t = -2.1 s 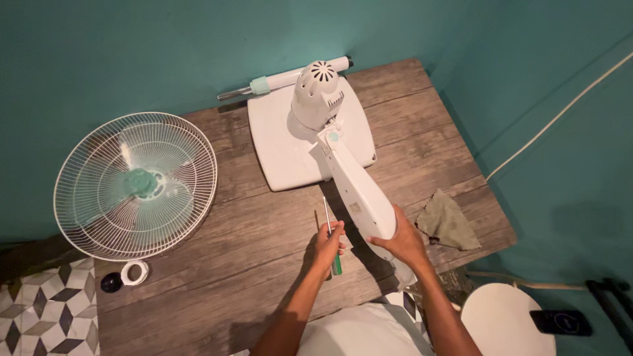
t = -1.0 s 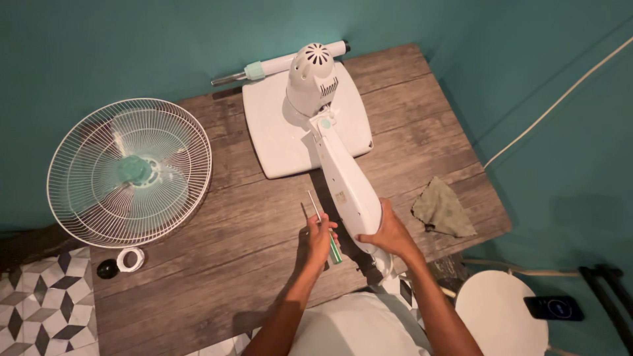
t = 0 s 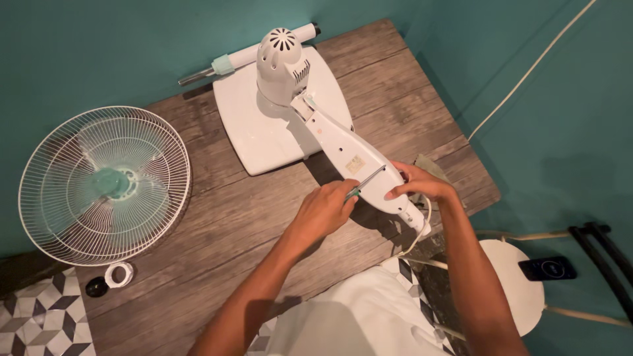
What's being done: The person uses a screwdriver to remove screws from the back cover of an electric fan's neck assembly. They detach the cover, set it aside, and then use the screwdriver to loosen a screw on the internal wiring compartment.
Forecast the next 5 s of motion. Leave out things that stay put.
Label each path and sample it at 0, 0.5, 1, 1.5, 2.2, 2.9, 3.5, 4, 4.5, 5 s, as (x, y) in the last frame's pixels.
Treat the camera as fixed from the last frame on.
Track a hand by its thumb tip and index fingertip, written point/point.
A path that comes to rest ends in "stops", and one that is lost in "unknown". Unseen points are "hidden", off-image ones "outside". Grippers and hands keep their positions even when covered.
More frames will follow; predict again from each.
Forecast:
green-handled screwdriver: (358, 188) (364, 188) (368, 185) (373, 173) (370, 181) (369, 183) (372, 185) (376, 186) (369, 181) (364, 185)
left hand: (354, 199)/(355, 186) (362, 194)/(362, 187) (366, 195)/(364, 183) (367, 186)/(369, 180) (372, 188)/(361, 180) (363, 198)/(367, 190) (364, 202)/(369, 192) (381, 203)/(368, 187) (374, 187)/(353, 191) (367, 191)/(346, 191)

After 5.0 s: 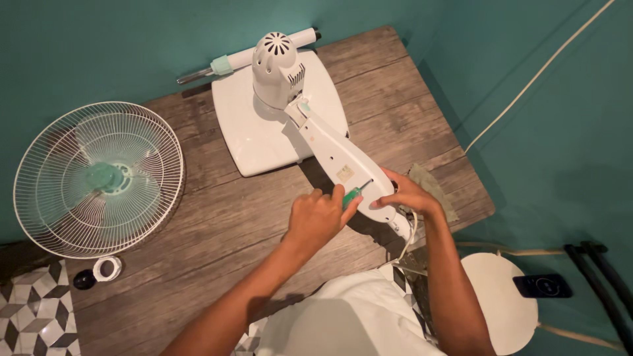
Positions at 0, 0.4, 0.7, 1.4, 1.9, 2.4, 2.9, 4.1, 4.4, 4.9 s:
white fan motor and neck assembly: (328, 149) (329, 150) (330, 149) (330, 147) (330, 153) (345, 140) (348, 129) stops
green-handled screwdriver: (354, 194) (356, 197) (361, 199) (355, 196) (364, 198) (374, 199) (379, 192) (380, 188) (381, 184) (381, 181)
left hand: (358, 200)/(336, 199) (359, 210)/(337, 204) (362, 220)/(351, 199) (355, 195)/(345, 184) (361, 210)/(350, 192) (371, 219)/(353, 210) (385, 212)/(368, 215) (389, 204)/(386, 200) (384, 193)/(384, 199) (388, 195)/(384, 192)
right hand: (376, 207)/(369, 172) (376, 207)/(369, 172) (377, 206)/(370, 173) (377, 207)/(370, 170) (380, 211)/(373, 173) (395, 193)/(404, 185) (387, 185)/(381, 184) (383, 172)/(383, 173) (390, 170)/(383, 168) (382, 166)/(383, 170)

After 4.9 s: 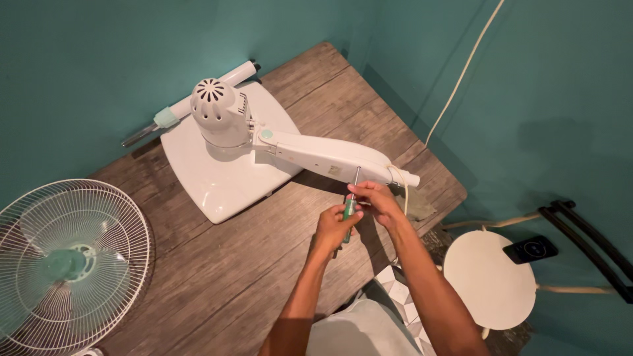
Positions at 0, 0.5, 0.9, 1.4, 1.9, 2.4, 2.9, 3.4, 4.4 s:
white fan motor and neck assembly: (309, 152) (309, 152) (308, 156) (298, 173) (295, 181) stops
green-handled screwdriver: (351, 201) (349, 206) (333, 232) (312, 256) (306, 272) (289, 280) (299, 269) (309, 256) (323, 256)
left hand: (361, 214)/(357, 210) (352, 209)/(352, 209) (331, 242)/(336, 236) (314, 263)/(311, 256) (306, 282)/(297, 268) (287, 293)/(280, 276) (300, 280)/(294, 263) (309, 270)/(308, 247) (315, 274)/(312, 270)
right hand: (349, 186)/(351, 189) (358, 182)/(359, 190) (361, 180)/(368, 152) (342, 209)/(350, 175) (341, 231)/(331, 197) (343, 228)/(332, 197) (343, 226)/(331, 195) (343, 227)/(331, 198) (348, 230)/(336, 198)

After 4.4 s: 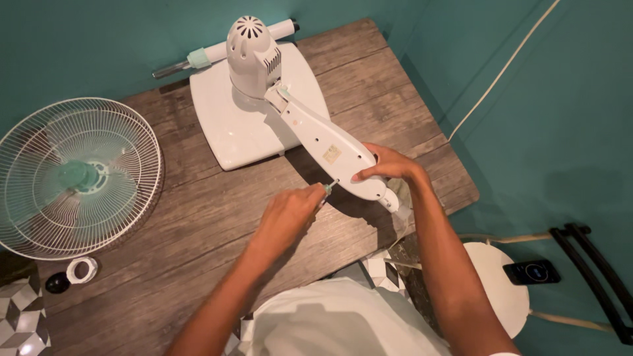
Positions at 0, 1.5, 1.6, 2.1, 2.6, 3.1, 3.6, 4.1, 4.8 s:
green-handled screwdriver: (327, 190) (318, 189) (319, 192) (322, 189) (318, 191) (314, 194) stops
left hand: (316, 205)/(314, 200) (323, 195)/(304, 197) (324, 203)/(305, 196) (334, 196)/(307, 192) (321, 203)/(319, 183) (316, 203)/(317, 195) (311, 206)/(316, 184) (312, 203)/(316, 185) (305, 201)/(315, 177)

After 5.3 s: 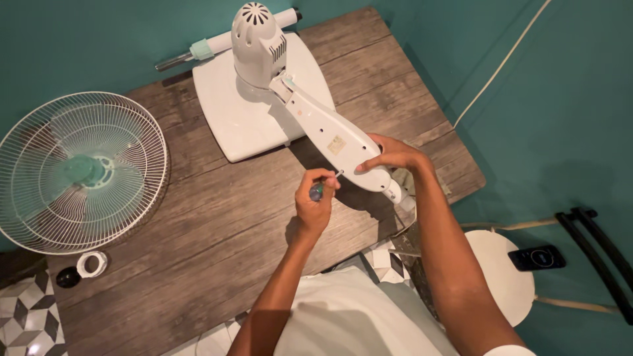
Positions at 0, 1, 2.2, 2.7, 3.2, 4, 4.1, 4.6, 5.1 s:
left hand: (333, 178)/(331, 175) (337, 187)/(320, 183) (333, 187)/(318, 184) (334, 192)/(318, 194) (316, 196)/(312, 172) (314, 190)/(305, 178) (314, 181)/(311, 173) (320, 184)/(309, 185) (323, 195)/(313, 177)

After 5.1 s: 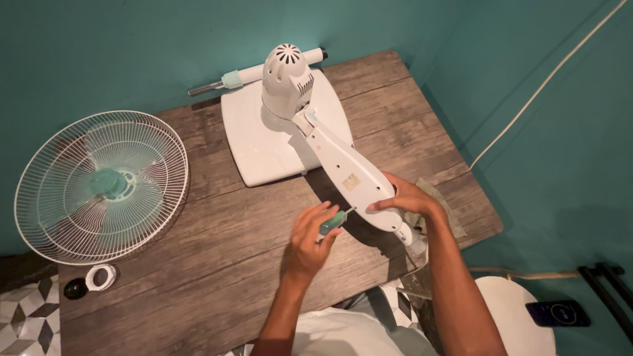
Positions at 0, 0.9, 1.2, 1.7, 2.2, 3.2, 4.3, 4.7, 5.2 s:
green-handled screwdriver: (337, 220) (332, 223) (330, 226) (330, 224) (334, 225) (303, 211) (321, 176) stops
left hand: (340, 232)/(331, 214) (331, 225)/(315, 229) (330, 236)/(316, 229) (332, 227)/(316, 230) (335, 228)/(319, 234) (303, 220)/(295, 216) (319, 186)/(319, 170) (310, 177)/(315, 173) (325, 173)/(310, 179)

